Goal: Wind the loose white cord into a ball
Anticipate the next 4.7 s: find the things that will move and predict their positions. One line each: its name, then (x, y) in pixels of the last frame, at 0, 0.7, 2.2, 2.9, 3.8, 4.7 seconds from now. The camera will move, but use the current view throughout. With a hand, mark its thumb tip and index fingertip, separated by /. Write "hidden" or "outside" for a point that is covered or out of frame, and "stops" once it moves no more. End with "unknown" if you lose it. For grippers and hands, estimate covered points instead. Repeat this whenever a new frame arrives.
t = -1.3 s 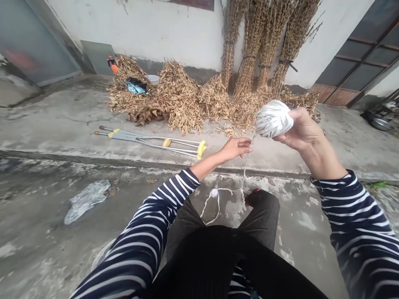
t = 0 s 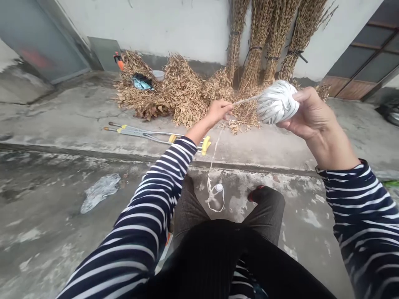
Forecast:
ball of white cord: (277, 102) (276, 127) (260, 153) (255, 155) (252, 157) (257, 145)
loose white cord: (211, 168) (236, 179) (222, 171) (221, 171) (219, 176) (222, 175)
left hand: (234, 109)/(236, 113) (240, 153)/(240, 147) (237, 140)/(226, 143) (236, 142)/(232, 144) (244, 149)/(234, 153) (247, 137)/(244, 138)
right hand: (288, 100)/(278, 91) (288, 123)/(261, 122) (264, 154)/(252, 144) (260, 153)/(247, 145) (259, 156)/(237, 141) (263, 145)/(246, 130)

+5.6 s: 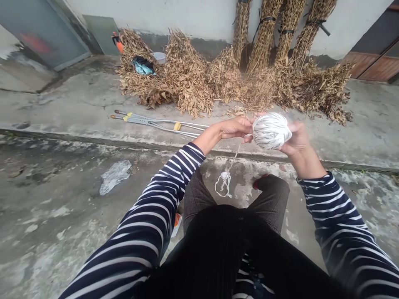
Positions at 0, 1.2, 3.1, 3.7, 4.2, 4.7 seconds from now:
ball of white cord: (271, 131) (276, 118) hidden outside (298, 93) (305, 84)
loose white cord: (231, 164) (237, 169) hidden (242, 153) (234, 158) (242, 166)
right hand: (283, 125)/(254, 114) (286, 113)/(266, 107) unknown

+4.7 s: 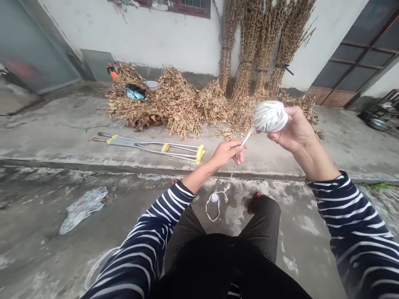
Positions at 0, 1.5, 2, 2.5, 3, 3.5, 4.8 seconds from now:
ball of white cord: (270, 117) (245, 140) (234, 147) (232, 145) (240, 152) (255, 142) (268, 113)
loose white cord: (227, 188) (224, 191) (223, 194) (219, 189) (221, 194) (220, 192) (223, 189)
left hand: (247, 147)/(245, 150) (241, 158)/(240, 161) (233, 145)/(235, 157) (233, 146)/(231, 152) (244, 156)/(239, 152) (237, 156)/(233, 161) (241, 158)/(239, 161)
right hand: (277, 107)/(262, 107) (242, 146)/(243, 129) (234, 166)/(239, 138) (227, 232)/(216, 223) (237, 162)/(239, 141) (256, 144)/(250, 137) (271, 113)/(267, 105)

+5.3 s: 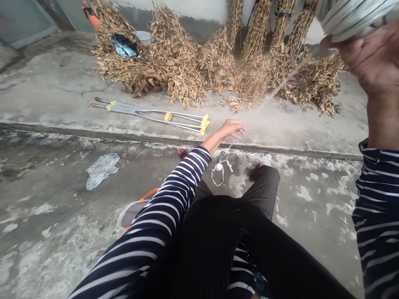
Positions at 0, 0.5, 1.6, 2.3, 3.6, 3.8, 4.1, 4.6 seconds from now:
ball of white cord: (308, 39) (305, 22) (263, 64) (255, 97) (260, 141) (267, 134) (268, 120) (280, 107)
loose white cord: (228, 156) (231, 159) (230, 149) (222, 149) (219, 155) (224, 158) (232, 159) (226, 157)
left hand: (246, 128)/(245, 130) (244, 139)/(245, 139) (255, 103)/(251, 109) (239, 115)/(239, 122) (239, 130)/(237, 135) (243, 133)/(244, 137) stops

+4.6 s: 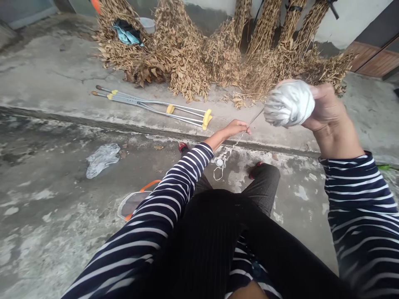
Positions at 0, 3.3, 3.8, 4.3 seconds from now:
ball of white cord: (289, 104) outside (359, 31) (329, 54)
loose white cord: (228, 153) hidden (222, 108) (197, 142)

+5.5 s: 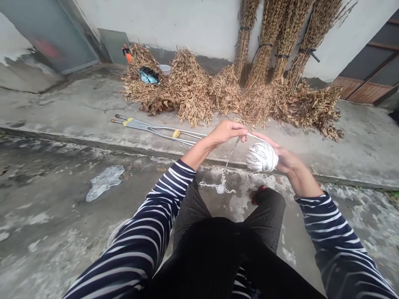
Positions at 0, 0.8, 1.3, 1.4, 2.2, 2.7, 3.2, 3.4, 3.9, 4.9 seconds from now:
ball of white cord: (262, 157) (262, 157) (261, 159) (262, 158) (284, 122) (262, 125) (259, 132) (261, 129) (261, 117) (247, 145)
loose white cord: (225, 170) (224, 174) (226, 178) (226, 178) (235, 178) (229, 175) (234, 180) (234, 180) (235, 180) (224, 177)
left hand: (249, 133)/(244, 141) (249, 141)/(242, 150) (244, 149)/(242, 154) (244, 150)/(242, 154) (250, 159)/(245, 162) (254, 135)/(253, 130) (257, 142)/(252, 140) (258, 144)/(254, 145) (253, 149)/(250, 150) (241, 148)/(237, 153)
right hand: (268, 151)/(252, 135) (268, 149)/(251, 137) (269, 154)/(250, 142) (271, 151)/(252, 143) (294, 111)/(273, 112) (272, 112)/(255, 114) (262, 123)/(256, 122) (264, 121)/(258, 121) (266, 109)/(263, 111) (242, 152)/(245, 136)

